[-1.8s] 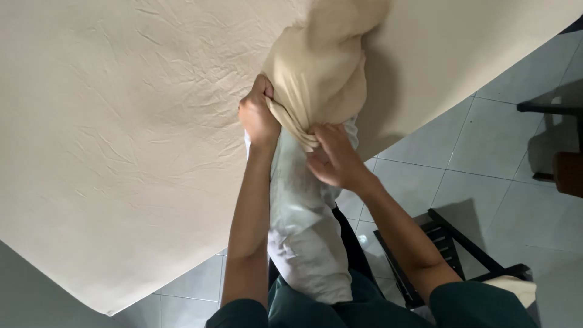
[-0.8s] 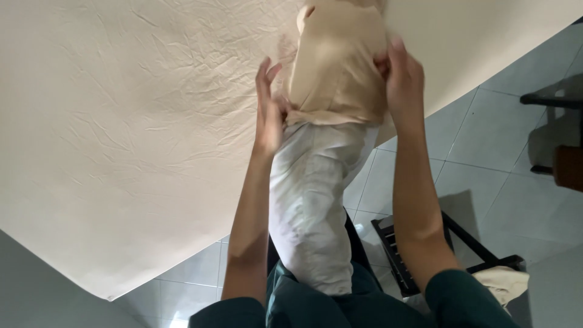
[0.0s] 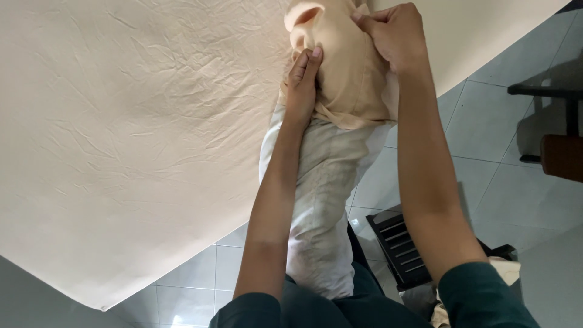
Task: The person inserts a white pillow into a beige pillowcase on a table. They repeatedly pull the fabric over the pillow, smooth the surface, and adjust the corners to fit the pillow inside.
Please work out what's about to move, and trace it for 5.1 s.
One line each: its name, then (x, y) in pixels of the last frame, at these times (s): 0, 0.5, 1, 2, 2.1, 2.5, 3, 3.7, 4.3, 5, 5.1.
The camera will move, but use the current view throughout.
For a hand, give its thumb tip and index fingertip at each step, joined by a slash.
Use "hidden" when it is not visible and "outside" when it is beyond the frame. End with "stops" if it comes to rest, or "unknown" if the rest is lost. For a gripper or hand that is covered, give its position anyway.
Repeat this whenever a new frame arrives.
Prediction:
white pillow: (321, 196) (324, 195) (326, 200) (351, 225) (354, 224) (362, 205) (302, 171) (365, 165) (374, 163) (377, 167) (376, 172)
beige pillowcase: (344, 64) (341, 64) (343, 54) (373, 80) (377, 75) (361, 58) (316, 48) (396, 33) (418, 25) (413, 32) (406, 36)
left hand: (316, 52)/(323, 70) (320, 63)/(329, 71) (329, 91)/(329, 96) (316, 108)/(311, 122) (316, 107)/(313, 124) (372, 168)/(316, 112) (243, 132)/(221, 116) (346, 52)/(349, 27) (385, 53)/(393, 38) (371, 69)/(378, 55) (400, 94)/(393, 63)
right hand: (357, 18)/(362, 21) (341, 2)/outside (329, 79)/(327, 63) (368, 184)/(364, 187) (379, 171)/(375, 164) (403, 94)/(407, 81) (337, 101)/(346, 84) (414, 123)/(416, 156) (438, 106)/(430, 117) (441, 71)/(438, 68) (442, 86)/(434, 84)

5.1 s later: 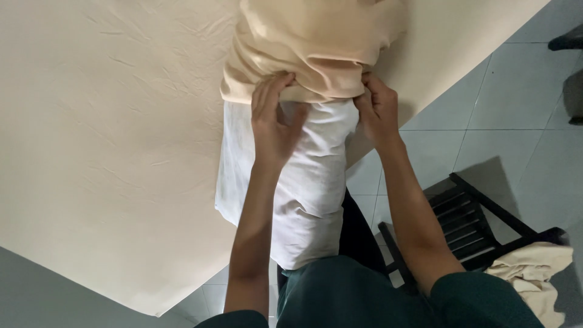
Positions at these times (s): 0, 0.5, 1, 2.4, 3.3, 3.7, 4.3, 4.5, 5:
white pillow: (299, 173) (300, 182) (297, 201) (280, 207) (285, 181) (279, 179) (281, 197) (313, 180) (310, 187)
beige pillowcase: (312, 47) (321, 61) (330, 91) (351, 73) (274, 31) (273, 29) (290, 64) (317, 53) (331, 60)
left hand: (310, 101)/(294, 74) (329, 89)/(323, 84) (247, 110)/(243, 97) (290, 142)/(279, 156) (276, 80)/(273, 74) (271, 77)/(269, 70) (282, 116)/(268, 117) (308, 106)/(292, 100) (320, 113)/(314, 99)
right hand: (357, 90)/(351, 88) (359, 117)/(366, 120) (381, 156)/(381, 168) (299, 103)/(299, 99) (317, 91)/(314, 93) (308, 101)/(308, 99) (336, 144)/(325, 137) (383, 100)/(376, 93) (311, 127)/(326, 92)

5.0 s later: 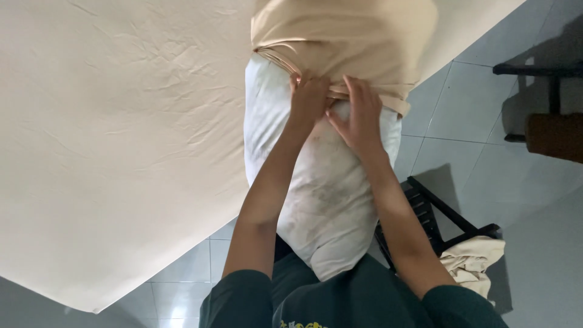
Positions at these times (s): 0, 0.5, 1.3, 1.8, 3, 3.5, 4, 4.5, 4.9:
white pillow: (319, 173) (329, 186) (307, 196) (302, 181) (305, 199) (299, 208) (280, 191) (261, 189) (279, 195)
beige pillowcase: (346, 46) (359, 59) (347, 31) (316, 31) (316, 42) (318, 66) (300, 68) (252, 76) (297, 69)
left hand: (329, 101)/(324, 87) (280, 103)/(270, 118) (340, 114)/(337, 136) (359, 132)/(351, 133) (329, 123)/(300, 88) (304, 115)/(292, 105) (251, 69)/(249, 70) (237, 116)/(182, 100) (292, 130)/(253, 91)
right hand: (326, 110)/(344, 74) (351, 127)/(356, 123) (339, 105)/(326, 101) (352, 117)/(359, 117) (328, 112)/(350, 112) (322, 161)/(344, 170) (307, 160)/(304, 146) (284, 166)/(294, 171) (288, 166)/(319, 121)

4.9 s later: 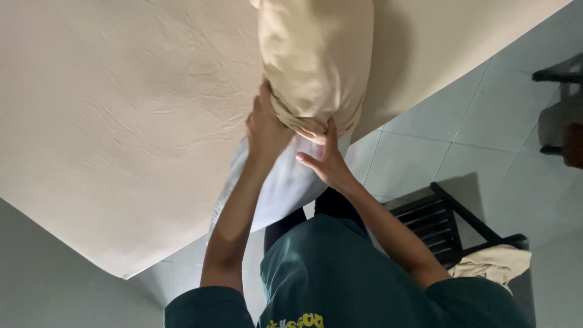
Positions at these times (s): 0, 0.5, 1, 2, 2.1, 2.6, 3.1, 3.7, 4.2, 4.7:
white pillow: (284, 180) (324, 140) (332, 153) (319, 162) (322, 162) (323, 168) (324, 182) (317, 162) (319, 169) (319, 169)
beige pillowcase: (314, 64) (331, 29) (330, 29) (323, 55) (326, 56) (341, 58) (350, 67) (347, 58) (343, 56) (348, 60)
left hand: (303, 120)/(272, 79) (353, 75)/(358, 53) (342, 71)/(352, 55) (279, 112)/(283, 81) (282, 118)/(288, 85) (290, 108)/(295, 113) (291, 29)/(291, 29) (283, 45)/(297, 52) (284, 92)/(282, 108) (282, 78)/(283, 86)
right hand: (295, 154)/(329, 116) (360, 95)/(379, 67) (376, 95)/(372, 98) (313, 120)/(318, 85) (315, 113)/(314, 105) (319, 112)/(332, 109) (316, 152)/(327, 158) (313, 48)/(316, 45) (306, 104)/(304, 100) (330, 121)/(324, 122)

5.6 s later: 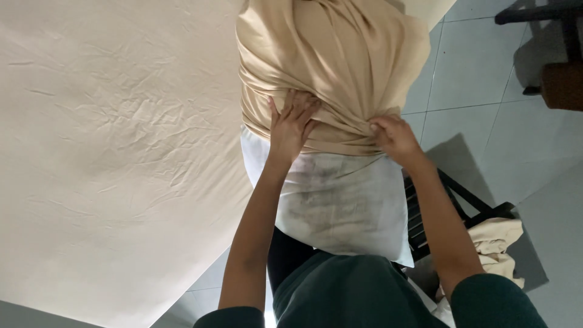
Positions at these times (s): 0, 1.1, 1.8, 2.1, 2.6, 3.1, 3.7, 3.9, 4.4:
white pillow: (337, 196) (342, 195) (343, 193) (307, 209) (309, 206) (311, 211) (352, 177) (354, 172) (350, 185)
beige pillowcase: (328, 73) (346, 74) (335, 78) (288, 78) (260, 76) (279, 77) (310, 61) (321, 66) (324, 82)
left hand: (318, 121)/(317, 100) (262, 124)/(262, 111) (302, 149)/(294, 147) (306, 154)/(263, 103) (284, 140)/(249, 125) (276, 135)/(270, 136) (350, 146)/(346, 129) (319, 167)/(307, 136) (322, 170)/(295, 163)
right hand: (374, 130)/(370, 124) (417, 120)/(414, 121) (380, 185)/(385, 175) (288, 222)/(313, 190) (312, 118)/(311, 110) (313, 173)/(326, 167) (398, 120)/(399, 108) (382, 149)/(394, 111) (328, 125)/(322, 122)

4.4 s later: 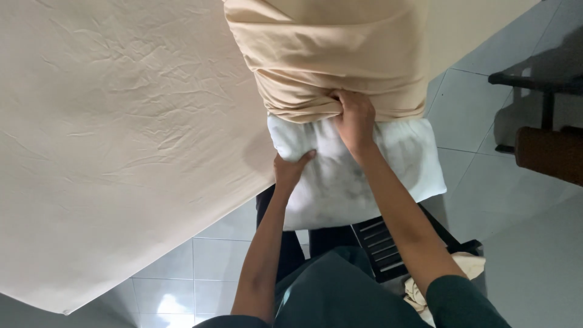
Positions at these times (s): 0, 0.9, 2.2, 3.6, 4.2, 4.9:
white pillow: (346, 169) (318, 216) (327, 195) (332, 203) (375, 149) (339, 176)
beige pillowcase: (337, 56) (374, 46) (370, 18) (307, 55) (370, 38) (365, 41)
left hand: (319, 151)/(290, 145) (339, 201)/(322, 182) (315, 79)/(319, 74) (340, 131)/(339, 134) (325, 121)/(282, 123) (279, 152)/(282, 165)
right hand: (334, 102)/(329, 97) (359, 164)/(367, 172) (359, 130)/(360, 111) (372, 131)/(377, 127) (413, 129)/(439, 99) (371, 148)/(378, 153)

